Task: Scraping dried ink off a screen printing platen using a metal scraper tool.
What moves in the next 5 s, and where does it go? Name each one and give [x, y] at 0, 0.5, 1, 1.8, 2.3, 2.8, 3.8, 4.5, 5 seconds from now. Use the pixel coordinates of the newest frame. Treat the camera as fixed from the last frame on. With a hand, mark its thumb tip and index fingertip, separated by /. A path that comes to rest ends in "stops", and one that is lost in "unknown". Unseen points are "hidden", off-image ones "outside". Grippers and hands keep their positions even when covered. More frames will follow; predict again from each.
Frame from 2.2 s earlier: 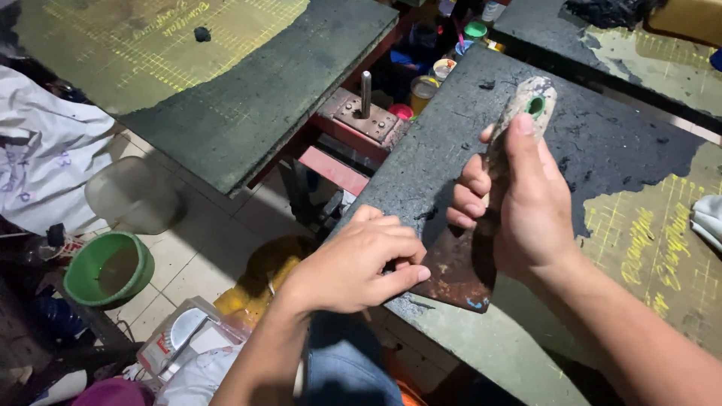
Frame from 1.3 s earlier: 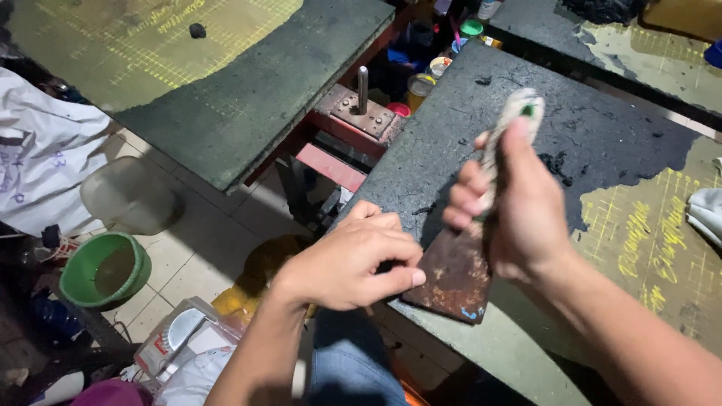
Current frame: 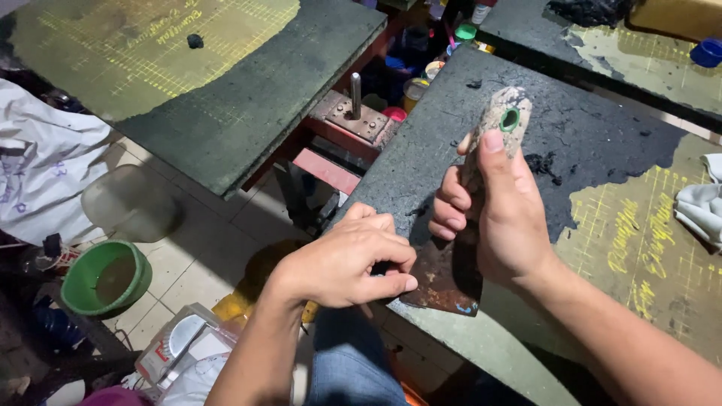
left hand: [416, 285]/[388, 286] [423, 275]/[394, 277] [414, 287]/[386, 288] [418, 280]/[393, 281] [414, 287]/[386, 287] [412, 293]/[380, 292] [415, 298]/[387, 294] [419, 274]/[403, 270] [413, 270]/[390, 271]
right hand: [492, 130]/[462, 155] [496, 115]/[469, 144] [494, 140]/[468, 160] [492, 124]/[467, 149] [480, 142]/[470, 161] [474, 145]/[459, 165] [479, 140]/[454, 163] [492, 126]/[464, 153] [478, 136]/[458, 154]

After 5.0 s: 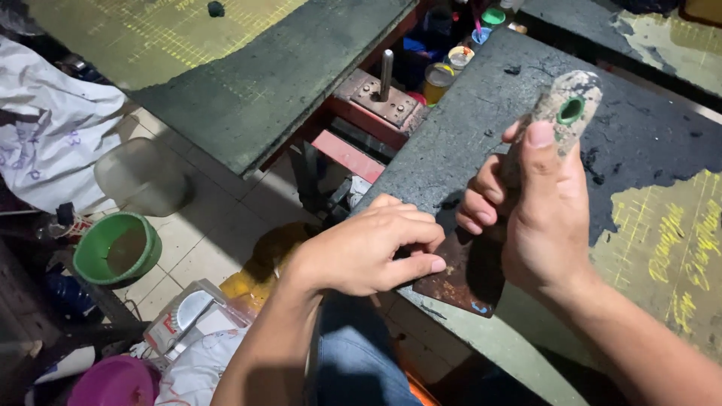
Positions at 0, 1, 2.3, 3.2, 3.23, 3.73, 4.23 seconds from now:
rusty metal scraper with paint-crusted handle: [505, 201] [500, 216] [534, 188] [582, 196] [586, 194] [656, 200] [602, 262]
left hand: [444, 267]/[417, 265] [442, 281]/[408, 276] [425, 222]/[438, 198] [478, 313]/[469, 309] [468, 307]/[463, 298] [455, 199]/[464, 163] [425, 243]/[456, 195]
right hand: [541, 124]/[508, 143] [527, 142]/[498, 161] [606, 73]/[547, 107] [680, 80]/[597, 109] [705, 69]/[615, 96] outside/[642, 114] [665, 292]/[625, 208]

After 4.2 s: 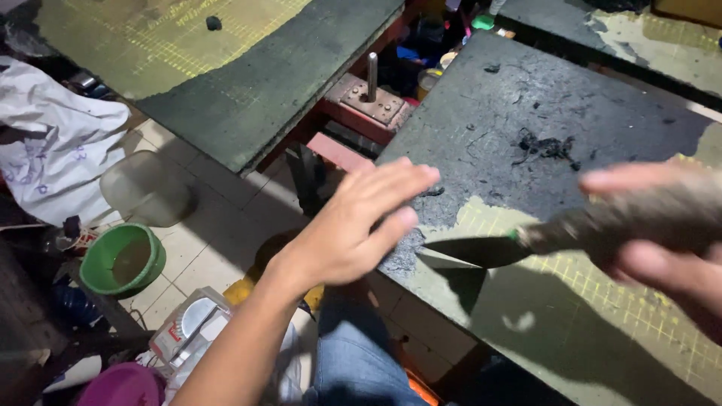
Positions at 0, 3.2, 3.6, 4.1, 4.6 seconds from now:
rusty metal scraper with paint-crusted handle: [570, 231] [466, 372] [456, 360] [572, 315] [541, 302]
left hand: [408, 222]/[436, 178] [392, 293]/[403, 269] [391, 286]/[400, 264] [397, 259]/[412, 243] [400, 264]/[417, 249]
right hand: [624, 253]/[587, 180] [488, 374]/[477, 350] [464, 334]/[439, 346] [544, 368]/[507, 282] [533, 336]/[481, 286]

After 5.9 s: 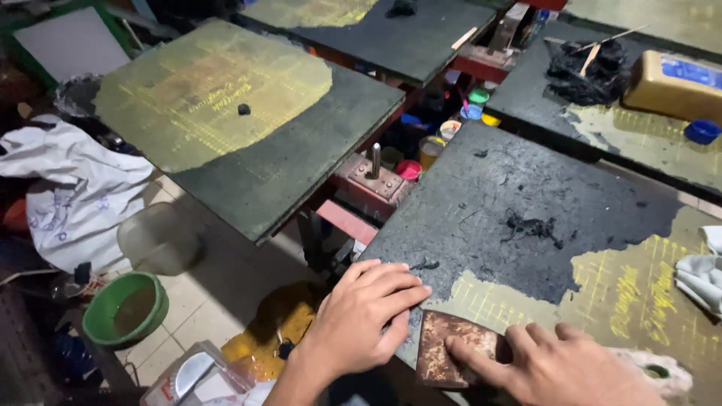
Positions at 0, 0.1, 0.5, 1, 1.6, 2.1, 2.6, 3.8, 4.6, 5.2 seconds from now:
rusty metal scraper with paint-crusted handle: [539, 361] [551, 361] [548, 351] [537, 346] [512, 276] [470, 208] [440, 202] [422, 209] [440, 202] [425, 208]
left hand: [404, 311]/[426, 296] [403, 315]/[425, 299] [390, 309]/[409, 301] [397, 311]/[420, 297] [400, 302]/[411, 293] [398, 299]/[397, 292] [412, 262]/[410, 245] [392, 276]/[395, 272] [409, 269]/[402, 269] [400, 274]/[386, 273]
right hand: [503, 378]/[453, 342] [509, 386]/[454, 331] [496, 376]/[454, 325] [500, 354]/[443, 317] [478, 361]/[480, 324] [480, 153]/[448, 156] [451, 126]/[414, 151] [421, 142]/[400, 155] [447, 132]/[416, 151] [422, 145]/[408, 168]

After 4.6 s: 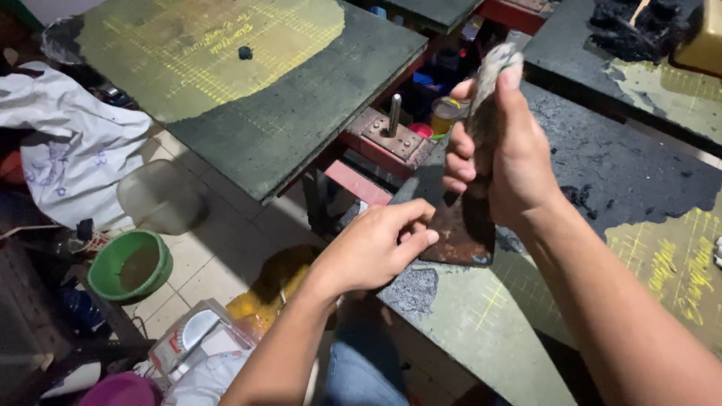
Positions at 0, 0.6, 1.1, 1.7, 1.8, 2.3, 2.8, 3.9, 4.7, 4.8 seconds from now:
rusty metal scraper with paint-crusted handle: [476, 164] [459, 170] [466, 173] [467, 178] [471, 176] [469, 174] [471, 179] stops
left hand: [434, 238]/[425, 238] [423, 243]/[407, 241] [426, 242]/[414, 245] [426, 246]/[409, 247] [427, 247]/[408, 249] [428, 241]/[419, 243] [428, 251]/[412, 253] [430, 254]/[409, 257] [431, 248]/[419, 248] [430, 251]/[415, 253]
right hand: [498, 76]/[452, 102] [465, 92]/[441, 122] [481, 91]/[459, 123] [458, 108]/[471, 140] [456, 111]/[471, 142] [475, 91]/[462, 120] [465, 106]/[460, 145] [469, 113]/[477, 161] [478, 97]/[464, 131] [473, 102]/[462, 135]

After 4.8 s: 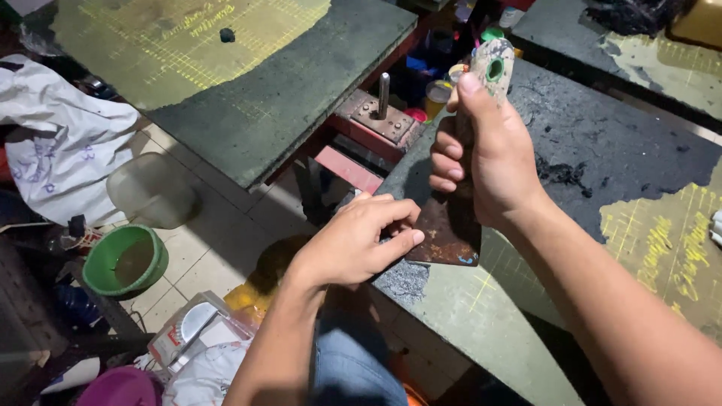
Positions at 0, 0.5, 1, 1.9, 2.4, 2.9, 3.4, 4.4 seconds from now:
rusty metal scraper with paint-crusted handle: [465, 160] [460, 174] [474, 144] [511, 193] [510, 192] [493, 191] [496, 198] [514, 187]
left hand: [422, 236]/[407, 238] [418, 241]/[399, 244] [423, 214]/[409, 225] [441, 240]/[439, 242] [437, 244]/[431, 247] [384, 246]/[418, 239] [416, 241]/[417, 244] [417, 280]/[422, 246]
right hand: [463, 75]/[453, 112] [459, 78]/[446, 116] [486, 33]/[462, 77] [520, 103]/[538, 133] [515, 109]/[532, 136] [511, 102]/[527, 138] [503, 110]/[532, 145] [548, 76]/[534, 121]

